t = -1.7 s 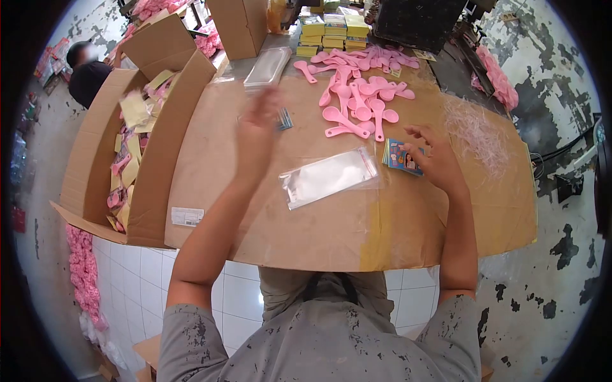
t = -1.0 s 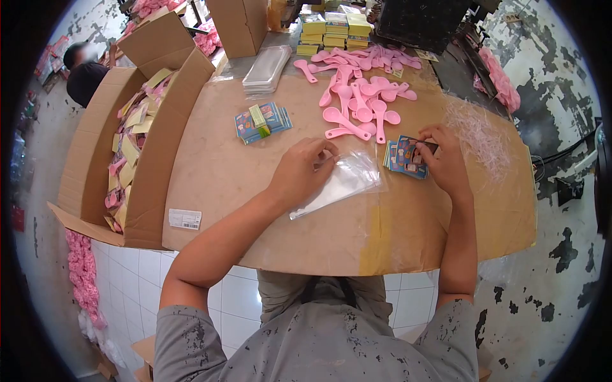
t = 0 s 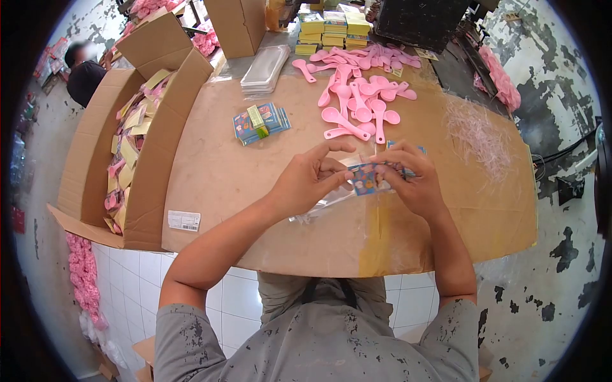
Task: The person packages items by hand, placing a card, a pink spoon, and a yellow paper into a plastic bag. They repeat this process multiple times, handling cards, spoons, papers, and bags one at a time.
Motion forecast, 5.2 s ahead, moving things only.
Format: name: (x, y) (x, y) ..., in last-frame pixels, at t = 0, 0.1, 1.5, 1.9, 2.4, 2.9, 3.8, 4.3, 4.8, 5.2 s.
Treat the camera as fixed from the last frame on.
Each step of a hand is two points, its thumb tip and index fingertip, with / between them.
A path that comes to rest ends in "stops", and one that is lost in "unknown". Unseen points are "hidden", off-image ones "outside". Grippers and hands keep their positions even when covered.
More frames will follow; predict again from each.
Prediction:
clear plastic bag: (337, 183) (338, 186) (320, 181) (325, 192) (323, 194) (323, 199) (318, 221) (322, 204) (314, 222) (319, 208)
blue picture card with yellow back: (371, 178) (371, 179) (324, 179) (328, 190) (325, 195) (326, 201) (318, 227) (325, 212) (315, 228) (318, 216)
pink plastic spoon: (342, 122) (342, 122) (377, 131) (366, 157) (381, 145) (370, 154) (329, 213) (344, 183) stops
left hand: (348, 177)/(350, 150) (349, 183)/(354, 154) (335, 152)/(337, 131) (342, 164)/(348, 152) (343, 167)/(348, 153) (344, 173)/(352, 162) (347, 186)/(365, 171) (346, 183)/(355, 148) (345, 187)/(346, 145) (342, 180)/(350, 147)
right hand: (381, 169)/(380, 147) (373, 172)/(374, 150) (406, 130)/(400, 123) (394, 146)/(388, 139) (408, 126)/(398, 123) (391, 137)/(383, 137) (356, 187)/(347, 178) (358, 158)/(359, 140) (350, 156)/(348, 145) (500, 135)/(496, 131)

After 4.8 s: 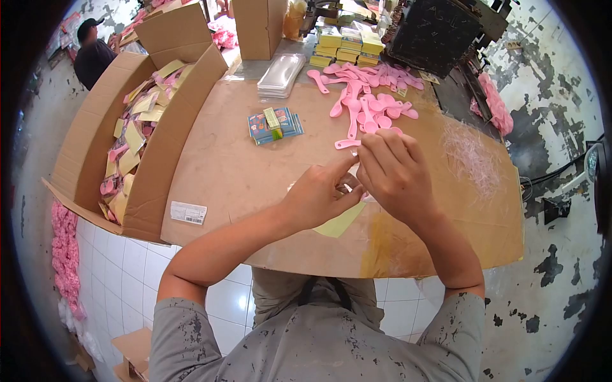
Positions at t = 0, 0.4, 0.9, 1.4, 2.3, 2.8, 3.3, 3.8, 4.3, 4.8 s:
clear plastic bag: (342, 214) (344, 204) (352, 197) (358, 190) (365, 192) (364, 193) (365, 179) (188, 47) hidden hidden
blue picture card with yellow back: (339, 221) (340, 211) (350, 202) (357, 195) (364, 198) (364, 196) (365, 183) (188, 45) hidden hidden
pink plastic spoon: (363, 186) (361, 189) (363, 179) (365, 172) (368, 174) (367, 171) hidden hidden hidden hidden
clear plastic bag: hidden hidden (322, 206) (322, 206) (322, 206) (322, 206) (322, 206) (322, 206) (345, 188) (341, 190)
blue picture card with yellow back: (407, 172) (407, 172) (407, 172) (407, 172) (407, 172) (407, 172) (407, 172) (407, 172) (414, 170) (381, 192)
left hand: (359, 189)/(363, 153) (357, 183)/(365, 155) (361, 172)/(365, 168) (357, 170)/(364, 163) (349, 174)/(359, 169) (353, 172)/(357, 165) (357, 171)/(359, 159) (278, 91)/(279, 82) (337, 176)/(334, 164) (339, 172)/(336, 165)
right hand: (367, 162)/(368, 152) (493, 154)/(490, 151) (492, 168)/(498, 152) (371, 174)/(366, 161) (385, 176)/(379, 171) (381, 177)/(377, 163) (379, 184)/(376, 164) (402, 161)/(400, 150) (418, 170)/(421, 159) (382, 194)/(379, 186)

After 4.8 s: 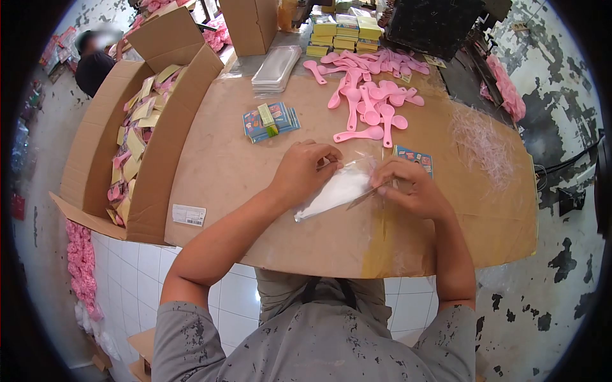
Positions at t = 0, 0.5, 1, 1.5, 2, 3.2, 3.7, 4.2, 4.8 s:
clear plastic bag: (339, 186) (328, 167) (336, 183) (337, 186) (343, 188) (341, 190) (331, 213) (355, 183) (334, 218)
blue picture card with yellow back: (368, 195) (382, 172) (401, 148) (379, 168) (334, 191) (319, 199) (291, 240) (276, 220) (277, 250)
pink plastic spoon: (387, 123) (387, 123) (387, 123) (387, 123) (385, 121) (375, 169) (335, 208) (364, 184) (359, 196)
left hand: (337, 167)/(334, 160) (334, 145)/(335, 131) (347, 163)/(345, 138) (350, 173)/(352, 145) (352, 176)/(358, 154) (352, 178)/(358, 161) (353, 191)/(371, 178) (360, 200)/(373, 158) (354, 188)/(358, 146)
right hand: (381, 190)/(379, 182) (387, 172)/(384, 163) (408, 149)/(410, 131) (392, 165)/(390, 146) (384, 147)/(377, 146) (391, 163)/(384, 152) (374, 194)/(361, 176) (374, 163)/(368, 151) (364, 157)/(361, 144)

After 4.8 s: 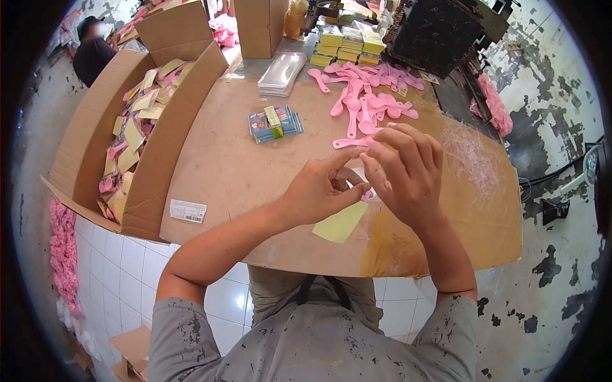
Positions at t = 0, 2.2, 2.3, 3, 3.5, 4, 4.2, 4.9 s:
clear plastic bag: (345, 214) (348, 186) (348, 187) (353, 185) (358, 183) (363, 182) (363, 182) (362, 188)
blue picture card with yellow back: (340, 223) (347, 199) (347, 198) (351, 200) (357, 191) (362, 188) (362, 187) (361, 194)
pink plastic spoon: (367, 195) (359, 177) (358, 178) (363, 180) (363, 167) stops
left hand: (361, 188)/(365, 150) (339, 139)/(353, 148) (338, 139)/(353, 147) (342, 147)/(358, 156) (350, 153)/(358, 147) (352, 164)/(356, 155) (347, 166)/(355, 158) (350, 169)/(352, 161)
right hand: (374, 160)/(375, 148) (493, 155)/(487, 144) (479, 156)/(480, 144) (370, 168)/(372, 160) (372, 175)/(367, 166) (380, 167)/(376, 162) stops

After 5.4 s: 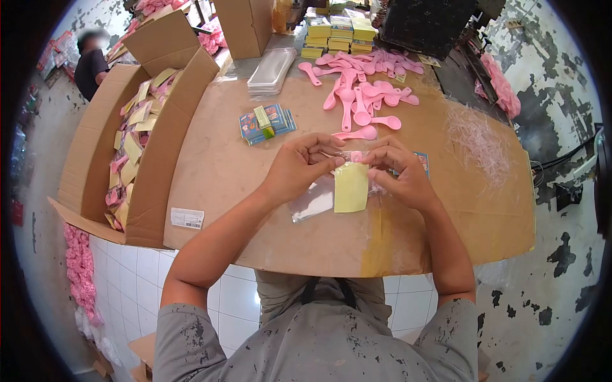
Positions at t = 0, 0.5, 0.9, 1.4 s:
clear plastic bag: (351, 183) (351, 172) (145, 82) hidden
blue picture card with yellow back: (351, 188) (352, 177) (145, 81) hidden
pink plastic spoon: (356, 158) (353, 144) hidden hidden
left hand: (341, 161)/(343, 144) (341, 166)/(344, 158) (256, 95)/(264, 84) (336, 174)/(332, 164)
right hand: (370, 174)/(365, 160) (376, 168)/(376, 148) (398, 150)/(397, 138) (419, 162)/(420, 150)

